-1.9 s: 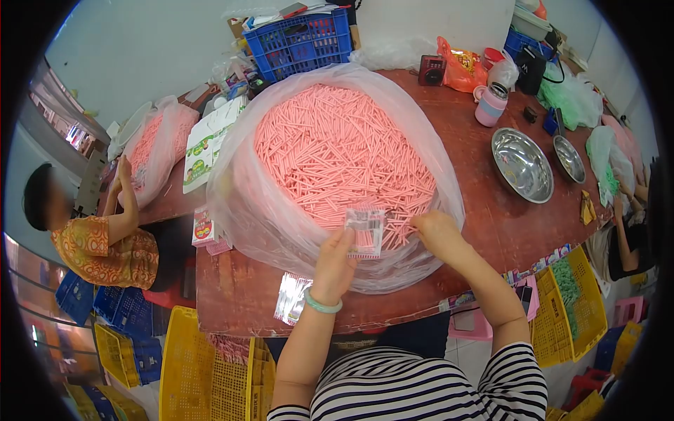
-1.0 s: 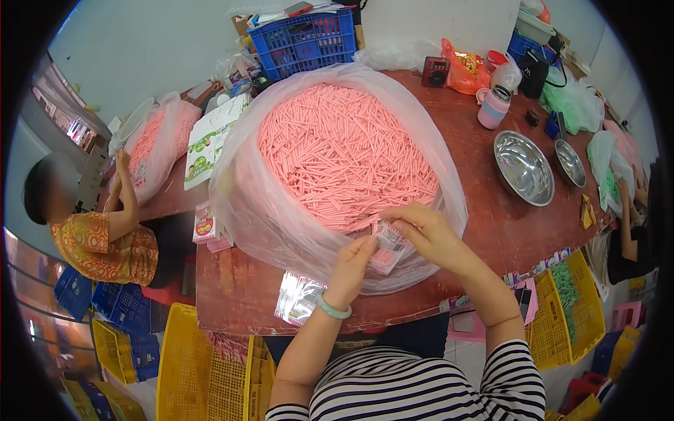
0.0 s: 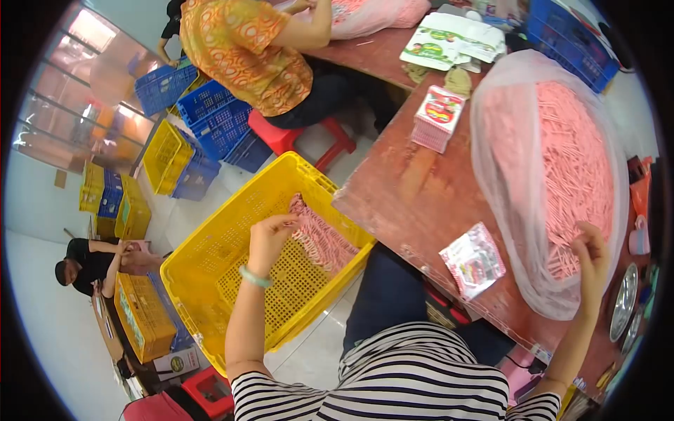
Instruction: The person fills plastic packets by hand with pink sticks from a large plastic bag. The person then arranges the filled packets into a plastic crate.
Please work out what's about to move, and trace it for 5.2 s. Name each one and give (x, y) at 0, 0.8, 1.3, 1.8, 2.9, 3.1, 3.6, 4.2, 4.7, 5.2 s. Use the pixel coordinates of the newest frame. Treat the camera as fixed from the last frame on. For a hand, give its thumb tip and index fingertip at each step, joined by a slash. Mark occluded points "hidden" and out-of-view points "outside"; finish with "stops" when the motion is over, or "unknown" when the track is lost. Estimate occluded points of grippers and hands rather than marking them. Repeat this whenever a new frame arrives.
small clear printed plastic packet: (476, 263) (476, 263) (476, 263) (476, 263) (478, 253) (474, 256) (497, 287) (534, 300) (562, 299) (563, 288)
left hand: (294, 227)/(295, 219) (301, 212)/(294, 202) (341, 189)/(341, 178) (484, 261)/(486, 249) (480, 252)/(478, 250) (478, 253)/(474, 251) (508, 274)/(515, 271) (542, 287)/(548, 285) (572, 284)/(571, 285) (573, 273)/(572, 276)
right hand: (577, 243)/(580, 225) (573, 254)/(574, 246) (563, 258)/(564, 240) (564, 274)/(564, 257) (567, 267)/(570, 262) (568, 267)/(573, 262) (569, 275)/(577, 254) (561, 267)/(568, 266) (607, 253)/(596, 250) (597, 244)/(590, 249)

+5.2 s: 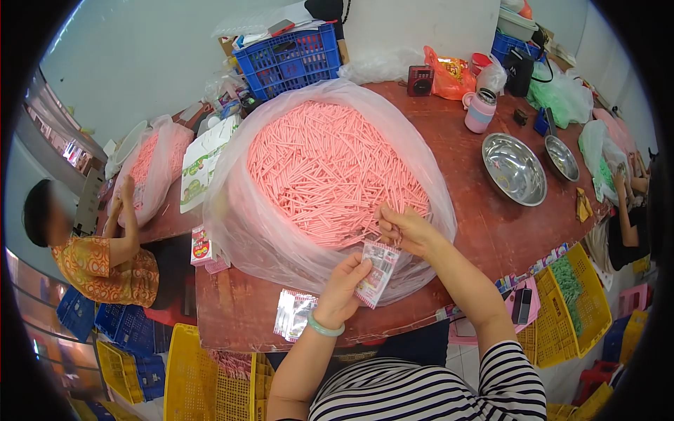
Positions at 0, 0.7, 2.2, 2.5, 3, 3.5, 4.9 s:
small clear printed plastic packet: (376, 274) (382, 268) (387, 245) (379, 247) (362, 237) (362, 244) hidden
bunch of pink sticks: (397, 216) (402, 213) (386, 246) (379, 251) (362, 248) (361, 255) hidden
left hand: (367, 259)/(374, 258) (372, 263)/(376, 265) (386, 245)/(381, 226) (386, 256)/(386, 239) (357, 237)/(365, 231) (351, 240)/(360, 231) unknown
right hand: (381, 206)/(379, 216) (406, 193)/(389, 208) (386, 225)/(374, 205) (380, 227)/(371, 192) (411, 186)/(395, 196) (409, 235)/(405, 230) (398, 233)/(393, 231)

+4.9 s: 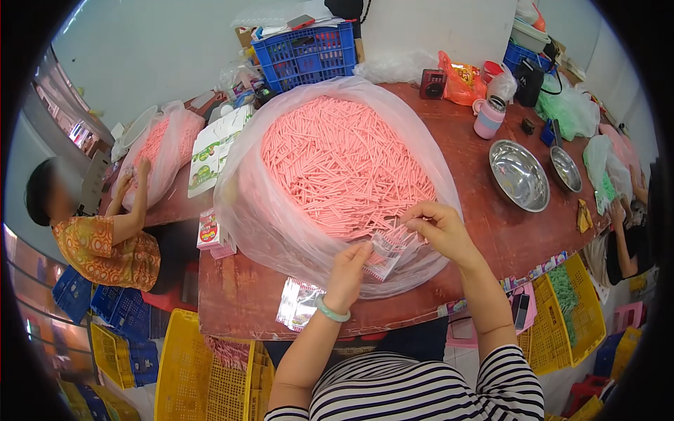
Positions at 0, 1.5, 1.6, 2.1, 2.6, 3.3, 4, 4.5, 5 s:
small clear printed plastic packet: hidden hidden hidden hidden (312, 309) (311, 309) (357, 286) (374, 262) (384, 263)
right hand: (409, 225)/(403, 223) (319, 258)/(305, 240) (336, 235)/(327, 222) (393, 217)/(391, 210) (397, 221)/(397, 205) (404, 218)/(403, 209) (395, 206)/(391, 216) (407, 194)/(390, 206) (412, 193)/(384, 207)

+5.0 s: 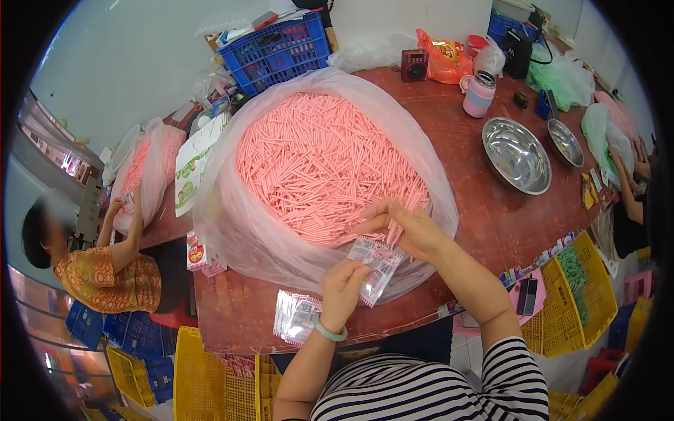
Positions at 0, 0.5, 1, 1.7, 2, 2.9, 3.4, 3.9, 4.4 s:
small clear printed plastic packet: (374, 269) (376, 262) (379, 250) (196, 369) hidden hidden hidden hidden hidden
small clear printed plastic packet: hidden hidden hidden hidden hidden (361, 260) (373, 257) (361, 271) (371, 287)
bunch of pink sticks: (397, 224) (396, 226) (378, 255) (194, 369) hidden hidden hidden hidden hidden
left hand: (366, 269)/(365, 268) (367, 261)/(371, 257) (367, 253)/(370, 245) (196, 370)/(195, 369) (225, 363)/(225, 362) (360, 287)/(346, 278) (364, 257)/(359, 241) (353, 272)/(357, 266) (362, 285)/(360, 280)
right hand: (393, 196)/(364, 213) (375, 229)/(353, 229) (383, 250)/(368, 215) (338, 223)/(330, 211) (361, 217)/(358, 206) (416, 210)/(413, 203) (417, 223)/(406, 217) (420, 223)/(413, 218) (407, 223)/(403, 217)

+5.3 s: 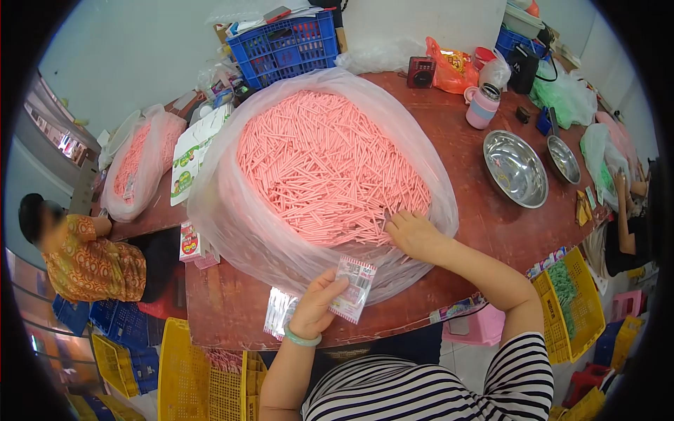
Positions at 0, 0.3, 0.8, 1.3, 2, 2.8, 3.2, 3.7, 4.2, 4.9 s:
small clear printed plastic packet: (352, 288) (358, 290) (366, 277) (380, 272) (383, 270) (386, 268) (390, 255) (356, 285) (189, 367) hidden
bunch of pink sticks: hidden hidden (410, 216) (411, 219) (404, 229) (401, 241) (391, 246) (357, 291) (189, 367) hidden
left hand: (346, 279)/(354, 270) (351, 282)/(355, 274) (359, 268)/(364, 262) (371, 271)/(374, 269) (378, 265)/(382, 263) (376, 265)/(378, 260) (376, 254)/(381, 247) (359, 283)/(354, 255) (188, 369)/(188, 371) (199, 356)/(196, 355)
right hand: (395, 240)/(393, 229) (394, 242)/(392, 235) (403, 201)/(399, 204) (406, 187)/(394, 200) (399, 203)/(378, 217) (405, 213)/(368, 222) (402, 258)/(384, 201) (358, 273)/(340, 246) (347, 232)/(337, 220) (377, 212)/(372, 205)

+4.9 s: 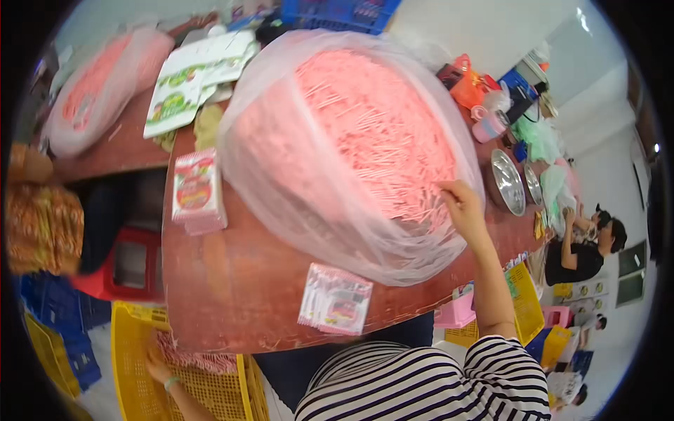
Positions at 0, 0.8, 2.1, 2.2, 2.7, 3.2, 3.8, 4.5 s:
small clear printed plastic packet: (341, 302) (341, 302) (385, 302) (400, 291) (426, 256) (431, 241) (445, 229) (436, 258)
bunch of pink sticks: hidden hidden hidden (416, 212) (456, 206) (481, 209) (460, 217) (452, 264)
left hand: (151, 350)/(146, 348) (349, 303)/(332, 299) (395, 289)/(397, 280) (414, 280)/(413, 271) (436, 248)/(431, 247) (438, 238)/(434, 241) (446, 225)/(444, 225) (455, 256)/(450, 245)
right hand: (445, 193)/(442, 185) (425, 217)/(428, 205) (414, 221)/(416, 210) (418, 219)/(419, 209) (459, 183)/(447, 192) (490, 191)/(469, 199) (477, 217)/(453, 191) (462, 245)/(458, 239)

